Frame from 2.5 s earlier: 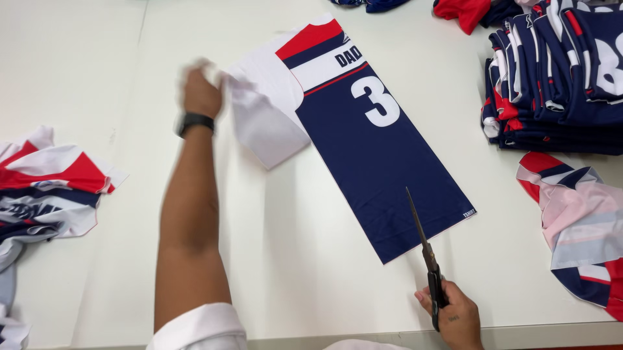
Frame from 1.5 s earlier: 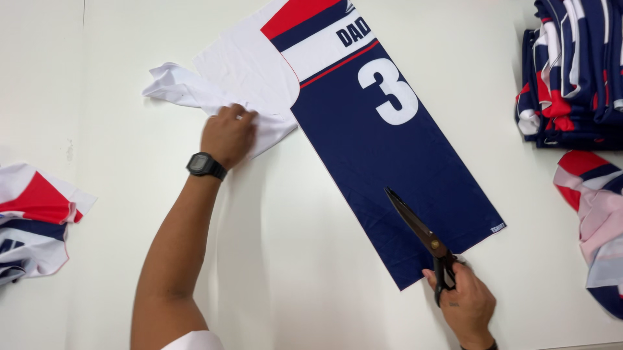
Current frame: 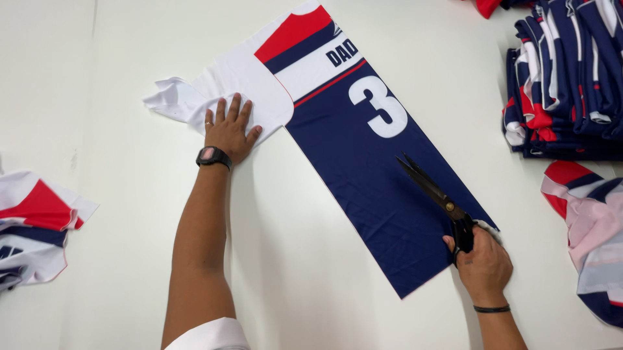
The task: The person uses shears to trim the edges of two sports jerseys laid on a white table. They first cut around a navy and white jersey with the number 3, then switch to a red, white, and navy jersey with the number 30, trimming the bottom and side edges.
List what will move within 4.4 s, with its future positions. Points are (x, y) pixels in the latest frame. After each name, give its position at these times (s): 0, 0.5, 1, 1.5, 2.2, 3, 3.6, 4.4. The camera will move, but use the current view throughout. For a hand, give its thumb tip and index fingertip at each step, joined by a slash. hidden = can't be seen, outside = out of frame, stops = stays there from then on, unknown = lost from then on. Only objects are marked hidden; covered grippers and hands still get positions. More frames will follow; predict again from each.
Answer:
black-handled fabric shears: (451, 208) (497, 183) (472, 217) (385, 263) (307, 296) (313, 286) (324, 289) (329, 285)
navy number 3 jersey panel: (375, 151) (364, 194) (365, 179) (353, 176) stops
large white fabric offcut: (224, 100) (220, 231) (242, 256) (249, 253) (249, 253) (249, 253) (249, 253) (240, 257)
left hand: (259, 131)/(248, 105) (265, 252)/(238, 230) (257, 267)/(243, 241) (248, 262)/(234, 236) (267, 253)/(266, 231) (272, 252)/(269, 229) (272, 255)/(270, 232) (291, 253)/(279, 246)
right hand: (443, 240)/(470, 243) (497, 218)/(524, 208) (472, 258)/(503, 242) (385, 315)/(388, 312) (300, 331)/(311, 346) (306, 316)/(317, 331) (315, 321)/(333, 339) (333, 310)/(346, 332)

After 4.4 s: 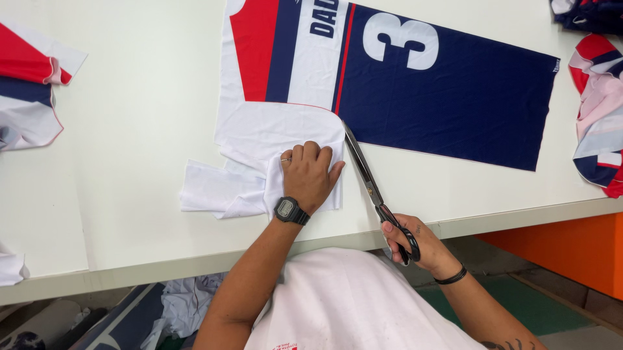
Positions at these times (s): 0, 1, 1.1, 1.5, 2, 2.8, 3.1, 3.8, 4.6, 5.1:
black-handled fabric shears: (377, 197) (397, 185) (396, 185) (397, 185) (398, 182) (389, 182) (389, 177) (394, 161) (394, 145) (394, 139)
large white fabric offcut: (268, 160) (271, 158) (270, 158) (269, 159) (270, 159) (260, 166) stops
left hand: (341, 164)/(328, 155) (335, 159)/(332, 160) (334, 158)/(331, 160) (335, 159)/(331, 160) (334, 162)/(331, 164) (310, 167)/(307, 170) (309, 167)/(305, 170) (300, 170)/(296, 172) stops
right hand: (383, 221)/(388, 239) (413, 209)/(419, 226) (414, 209)/(420, 226) (415, 211)/(421, 227) (409, 208)/(422, 220) (402, 207)/(419, 220) (403, 207)/(421, 215) (415, 188)/(436, 194) (417, 169)/(441, 171) (419, 166)/(443, 164)

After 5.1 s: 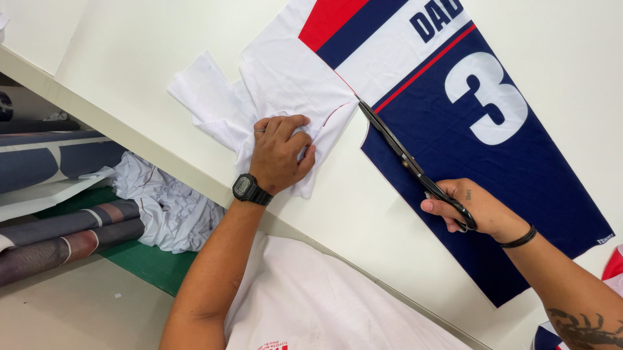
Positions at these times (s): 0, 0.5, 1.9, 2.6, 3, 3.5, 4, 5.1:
black-handled fabric shears: (412, 165) (409, 160) (405, 139) (405, 129) (398, 118) (395, 112) (378, 92) (451, 150)
large white fabric offcut: (268, 109) (269, 111) (272, 112) (276, 111) (277, 113) (277, 108) (279, 104) (159, 83)
left hand: (310, 146)/(306, 146) (318, 141)/(309, 119) (320, 143)/(312, 122) (327, 146)/(318, 125) (329, 147)/(320, 126) (328, 146)/(319, 125) (327, 144)/(319, 123) (158, 111)/(131, 96)
right hand: (420, 203)/(440, 213) (420, 195)/(434, 206) (415, 180)/(433, 189) (416, 168)/(435, 176) (413, 157)/(431, 165) (410, 148)/(424, 157) (394, 123)/(416, 138) (421, 196)/(431, 196)

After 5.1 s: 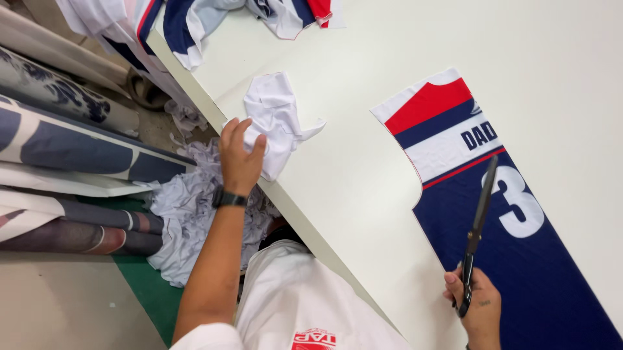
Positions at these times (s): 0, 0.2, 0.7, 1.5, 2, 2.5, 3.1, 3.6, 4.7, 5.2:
black-handled fabric shears: (473, 239) (470, 270) (500, 323) (339, 172) (353, 159) (359, 148) (363, 143) (374, 131) (381, 120) (384, 112)
large white fabric offcut: (274, 122) (250, 122) hidden hidden hidden hidden hidden hidden hidden hidden
left hand: (265, 139)/(248, 123) (276, 144)/(259, 117) (192, 252)/(181, 257) (347, 118)/(365, 104) (358, 120)/(374, 103) stops
right hand: (444, 272)/(450, 276) (439, 293)/(442, 297) (453, 332)/(467, 341) (322, 190)/(304, 204) (338, 165)/(323, 189) (348, 153)/(331, 182) (346, 146)/(335, 175) (366, 136)/(347, 163) (377, 125)/(358, 153) (385, 119)/(361, 144)

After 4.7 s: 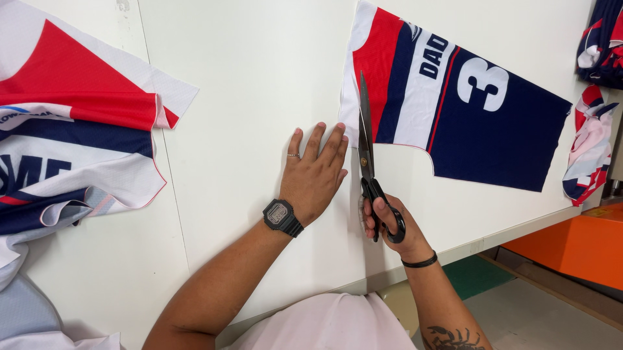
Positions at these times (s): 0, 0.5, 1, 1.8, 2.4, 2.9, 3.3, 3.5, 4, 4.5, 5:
black-handled fabric shears: (366, 163) (363, 151) (360, 144) (365, 125) (422, 158) (460, 223) (529, 195) (525, 144) outside (389, 287) (337, 294)
navy number 3 jersey panel: (465, 112) (465, 112) (465, 112) (465, 112) (465, 112) (430, 149) (404, 193) (408, 186) (425, 134) (440, 292) (440, 292)
narrow white fabric strip: (349, 99) (349, 99) (349, 99) (349, 99) (218, 231) hidden hidden hidden hidden hidden hidden
left hand: (344, 171)/(343, 138) (343, 171)/(342, 138) (343, 171)/(342, 136) (340, 160)/(341, 127) (226, 270)/(225, 268) (277, 285)/(273, 261) (316, 174)/(318, 132) (271, 207)/(259, 169) (321, 276)/(304, 253) (302, 256)/(309, 238) (305, 253)/(310, 227)
right hand: (379, 196)/(367, 213) (381, 181)/(364, 201) (366, 173)/(365, 193) (372, 143)/(369, 166) (398, 190)/(399, 187) (436, 248)/(457, 249) (491, 217)/(502, 223) (493, 169)/(508, 177) outside (412, 338)/(391, 316) (344, 343)/(334, 333)

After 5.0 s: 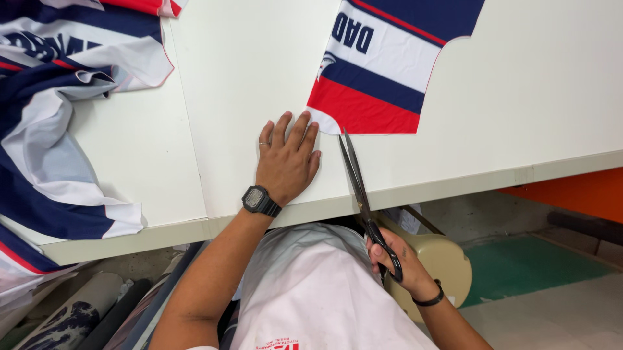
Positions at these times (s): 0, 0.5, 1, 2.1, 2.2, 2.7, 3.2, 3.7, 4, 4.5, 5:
black-handled fabric shears: (363, 202) (360, 204) (363, 203) (363, 199) (368, 193) (383, 182) (389, 174) (390, 173) (393, 171) (395, 163) (395, 154)
left hand: (316, 152)/(314, 123) (317, 151)/(315, 123) (316, 154)/(313, 126) (314, 158)/(319, 129) (315, 159)/(319, 129) (320, 159)/(326, 129) (320, 159)/(329, 132) stops
right hand: (373, 244)/(370, 250) (361, 239)/(365, 250) (373, 237)/(373, 251) (370, 228)/(378, 242) (379, 226)/(385, 243) (399, 211)/(411, 224) (405, 212)/(419, 216) (405, 211)/(421, 214) (406, 207)/(425, 210) (418, 194)/(434, 198) (418, 185)/(436, 185)

